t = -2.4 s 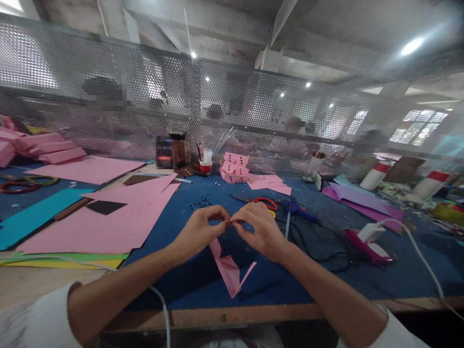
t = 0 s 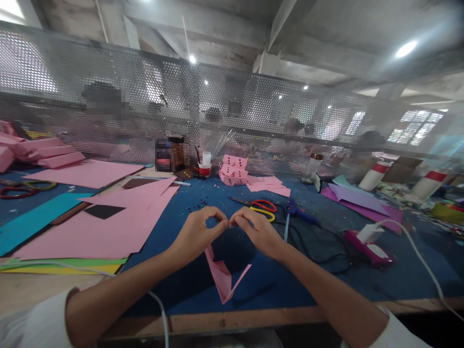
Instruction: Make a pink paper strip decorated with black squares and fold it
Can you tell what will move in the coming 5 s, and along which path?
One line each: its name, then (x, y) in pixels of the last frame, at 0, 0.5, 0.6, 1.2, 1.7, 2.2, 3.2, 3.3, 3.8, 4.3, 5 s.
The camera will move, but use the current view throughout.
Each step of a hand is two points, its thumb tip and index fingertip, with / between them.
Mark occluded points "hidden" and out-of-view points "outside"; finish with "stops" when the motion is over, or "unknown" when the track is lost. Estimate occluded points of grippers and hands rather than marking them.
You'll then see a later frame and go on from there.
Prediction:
pink paper glasses with black dots: (220, 276) (222, 279) (221, 279) (218, 278) (214, 275) (219, 276) (215, 284) (214, 283) (217, 273) (223, 278) (221, 288)
left hand: (224, 223)/(228, 226) (227, 223)/(229, 226) (227, 222)/(229, 226) (227, 221)/(230, 225) (227, 222)/(230, 222) (228, 223)/(230, 224) (229, 223)/(229, 225) (229, 223)/(229, 225) (226, 213)/(224, 218) (226, 219)/(228, 219) (226, 225)/(229, 226)
right hand: (236, 219)/(231, 225) (234, 225)/(233, 226) (234, 224)/(233, 224) (234, 222)/(233, 224) (234, 222)/(234, 221) (234, 221)/(233, 224) (237, 216)/(232, 221) (236, 218)/(232, 220) (241, 213)/(235, 211) (233, 218)/(232, 214) (233, 223)/(232, 223)

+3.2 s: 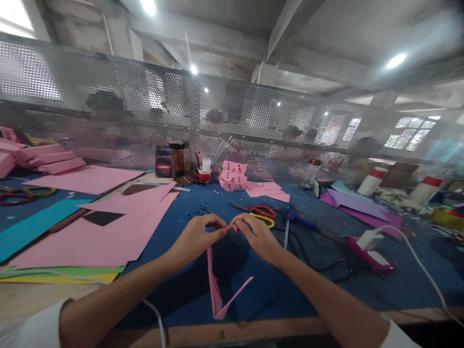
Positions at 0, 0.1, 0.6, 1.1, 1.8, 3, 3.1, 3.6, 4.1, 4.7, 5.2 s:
pink paper glasses with black dots: (215, 292) (214, 291) (217, 281) (223, 286) (221, 297) (228, 299) (227, 299) (222, 278) (216, 263) (212, 257) (214, 257)
left hand: (228, 228)/(229, 231) (228, 228)/(228, 231) (225, 219)/(223, 223) (225, 224)/(227, 225) (225, 231)/(228, 232) (223, 236)/(224, 240) (224, 235)/(224, 238) (220, 219)/(216, 225) (213, 213)/(207, 220) stops
right hand: (237, 222)/(232, 226) (235, 223)/(232, 226) (240, 218)/(234, 217) (233, 224)/(231, 220) (233, 229)/(231, 229) (232, 234)/(229, 234) (231, 234)/(230, 233) (238, 223)/(235, 236) (247, 241)/(242, 242) (243, 238)/(241, 236) (240, 234)/(238, 232)

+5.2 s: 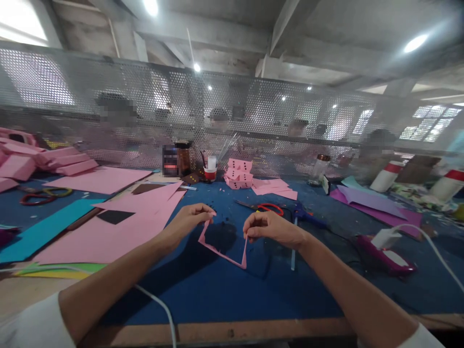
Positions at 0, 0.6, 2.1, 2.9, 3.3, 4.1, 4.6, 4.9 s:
pink paper glasses with black dots: (221, 255) (221, 257) (221, 221) (220, 225) (219, 225) (214, 232) stops
left hand: (216, 213)/(216, 216) (216, 211)/(216, 208) (232, 235)/(232, 237) (233, 237)/(234, 241) (233, 236)/(235, 242) (229, 234)/(230, 236) stops
right hand: (247, 233)/(245, 231) (245, 236)/(242, 235) (243, 228)/(239, 232) (238, 234)/(239, 237) (238, 233)/(238, 238) (243, 231)/(240, 228) (241, 234)/(237, 229) (240, 234)/(237, 231)

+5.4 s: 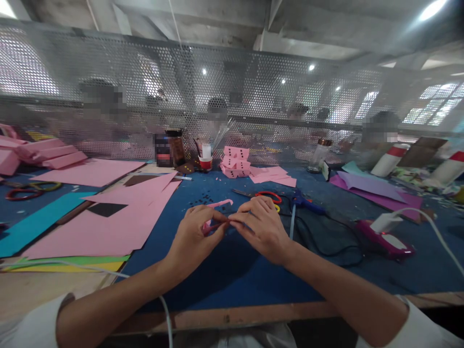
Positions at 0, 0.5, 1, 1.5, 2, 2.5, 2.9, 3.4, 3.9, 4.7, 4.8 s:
left hand: (225, 223)/(227, 224) (225, 223)/(228, 224) (226, 223)/(228, 223) (225, 224)/(228, 224) (225, 224)/(228, 225) (228, 226)/(227, 227) (212, 193)/(215, 191) (220, 195)/(223, 195) (218, 203)/(218, 199) (213, 204)/(214, 203) (213, 205)/(214, 204)
right hand: (235, 223)/(230, 218) (234, 222)/(230, 218) (235, 222)/(230, 217) (234, 223)/(230, 220) (234, 222)/(231, 221) (235, 221)/(232, 223) (237, 217)/(235, 220) (238, 213)/(238, 217) stops

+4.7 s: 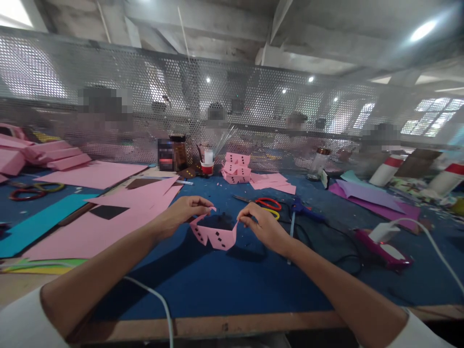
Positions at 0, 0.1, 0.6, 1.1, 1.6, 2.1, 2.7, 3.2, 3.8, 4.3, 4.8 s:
pink paper glasses with black dots: (210, 235) (210, 235) (215, 240) (216, 240) (217, 241) (218, 243) (218, 246) (220, 250) (226, 261) stops
left hand: (214, 209)/(215, 208) (214, 210)/(215, 209) (214, 210)/(216, 209) (214, 211)/(216, 210) (215, 211)/(217, 211) (216, 212)/(217, 212) (216, 213)/(218, 212) (219, 215)/(221, 214) (225, 225)/(222, 227) stops
right hand: (241, 217)/(238, 221) (241, 218)/(239, 221) (241, 219)/(241, 223) (242, 220)/(240, 224) (243, 220)/(239, 223) (243, 220)/(240, 224) (244, 219)/(238, 223) (243, 212)/(239, 214) (228, 222)/(225, 221) stops

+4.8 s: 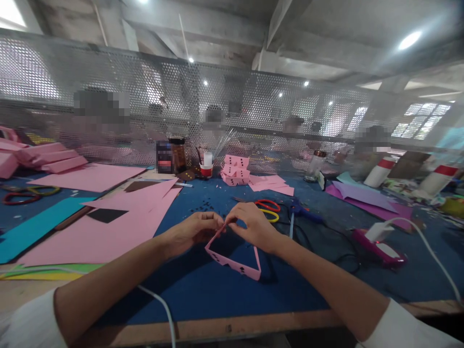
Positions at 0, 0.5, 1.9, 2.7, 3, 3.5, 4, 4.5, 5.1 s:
pink paper glasses with black dots: (229, 263) (230, 262) (230, 264) (229, 267) (225, 266) (226, 260) (227, 257) (224, 246) (215, 239)
left hand: (224, 226)/(224, 227) (226, 226)/(224, 228) (226, 225)/(223, 227) (224, 223)/(223, 225) (223, 219)/(222, 222) (221, 217)/(221, 221) (221, 216)/(221, 220) (215, 210)/(217, 213) (205, 206)/(205, 209)
right hand: (232, 223)/(227, 225) (231, 224)/(227, 225) (232, 226)/(228, 225) (233, 217)/(231, 216) (249, 212)/(247, 220) (262, 238)/(255, 242) (261, 243)/(259, 241) (256, 224)/(254, 217) (248, 219)/(247, 219)

